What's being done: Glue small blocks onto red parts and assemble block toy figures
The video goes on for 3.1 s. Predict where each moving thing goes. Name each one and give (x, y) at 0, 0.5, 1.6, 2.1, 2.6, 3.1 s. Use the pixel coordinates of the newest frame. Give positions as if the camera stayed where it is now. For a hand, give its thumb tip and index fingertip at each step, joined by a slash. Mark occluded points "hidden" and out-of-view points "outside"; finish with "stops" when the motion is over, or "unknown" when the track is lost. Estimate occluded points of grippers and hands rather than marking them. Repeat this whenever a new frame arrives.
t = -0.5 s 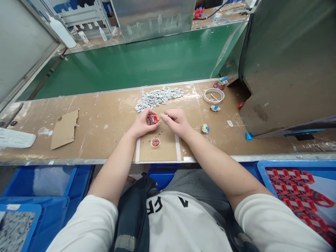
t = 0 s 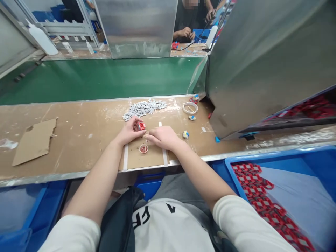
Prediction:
red toy body part: (140, 126) (140, 125) (140, 124) (140, 125) (144, 123) (147, 122)
yellow, blue and grey block piece: (186, 134) (180, 131) (143, 123) (141, 123) (146, 120) hidden
right hand: (145, 137)/(154, 139) (178, 135)/(179, 131) (146, 128)/(142, 119) (146, 126)/(140, 118) (144, 126)/(144, 114) (143, 123)/(148, 118)

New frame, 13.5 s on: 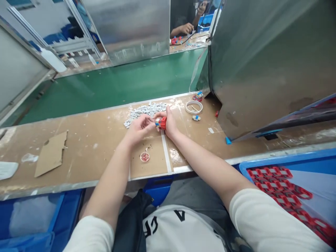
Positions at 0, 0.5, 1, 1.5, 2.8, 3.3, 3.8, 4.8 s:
red toy body part: (163, 123) (151, 127) (145, 122) (144, 125) (145, 127) (149, 130) (151, 131) (151, 128)
yellow, blue and grey block piece: (158, 124) (151, 120) (144, 116) (144, 118) hidden hidden hidden hidden
left hand: (155, 125)/(151, 123) (156, 132)/(156, 123) (144, 126)/(143, 114) (143, 129)/(142, 116) (151, 130)/(149, 121) (153, 130)/(154, 123) (154, 133)/(154, 129) (156, 131)/(153, 127)
right hand: (166, 104)/(155, 117) (148, 123)/(145, 116) (146, 126)/(145, 115) (148, 128)/(144, 117) (146, 130)/(143, 124) (142, 143)/(143, 118) (142, 142)/(143, 124) (141, 137)/(143, 123)

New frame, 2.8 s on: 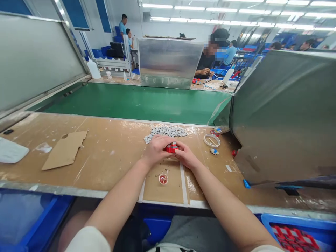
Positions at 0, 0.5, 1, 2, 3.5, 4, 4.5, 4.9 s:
red toy body part: (171, 148) (174, 151) (176, 153) (175, 150) (176, 151) (175, 150) (172, 148) (172, 149)
left hand: (177, 151)/(176, 142) (177, 152)/(179, 146) (180, 155)/(178, 151) (181, 154)/(177, 149) (181, 155)/(176, 147) (179, 153)/(176, 143) (177, 151)/(173, 141) (177, 153)/(174, 141)
right hand: (173, 151)/(167, 144) (167, 162)/(171, 138) (167, 162)/(169, 143) (167, 156)/(168, 142) (167, 158)/(169, 141) (168, 161)/(171, 134) (174, 153)/(169, 137) (173, 153)/(168, 139)

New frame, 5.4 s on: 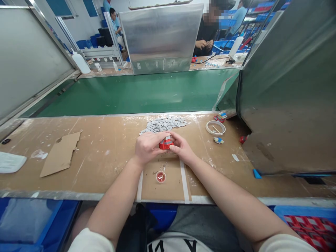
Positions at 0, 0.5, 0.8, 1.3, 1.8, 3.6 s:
red toy body part: (166, 144) (166, 142) (173, 132) (184, 104) (183, 94) (226, 79)
yellow, blue and grey block piece: (168, 138) (167, 136) (174, 126) (183, 100) (183, 90) (228, 75)
left hand: (172, 147)/(169, 137) (172, 146)/(169, 131) (172, 148)/(166, 124) (170, 142)/(166, 127) (163, 137)/(165, 132) unknown
right hand: (168, 147)/(161, 133) (168, 145)/(161, 132) (172, 136)/(169, 131) (174, 107)/(178, 104) (180, 96)/(182, 92) unknown

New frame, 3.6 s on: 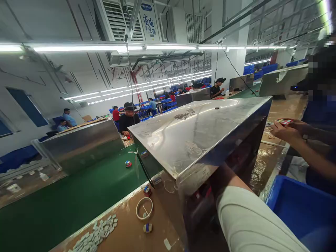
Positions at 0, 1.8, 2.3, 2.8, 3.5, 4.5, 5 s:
red toy body part: hidden hidden (262, 234) outside outside outside outside

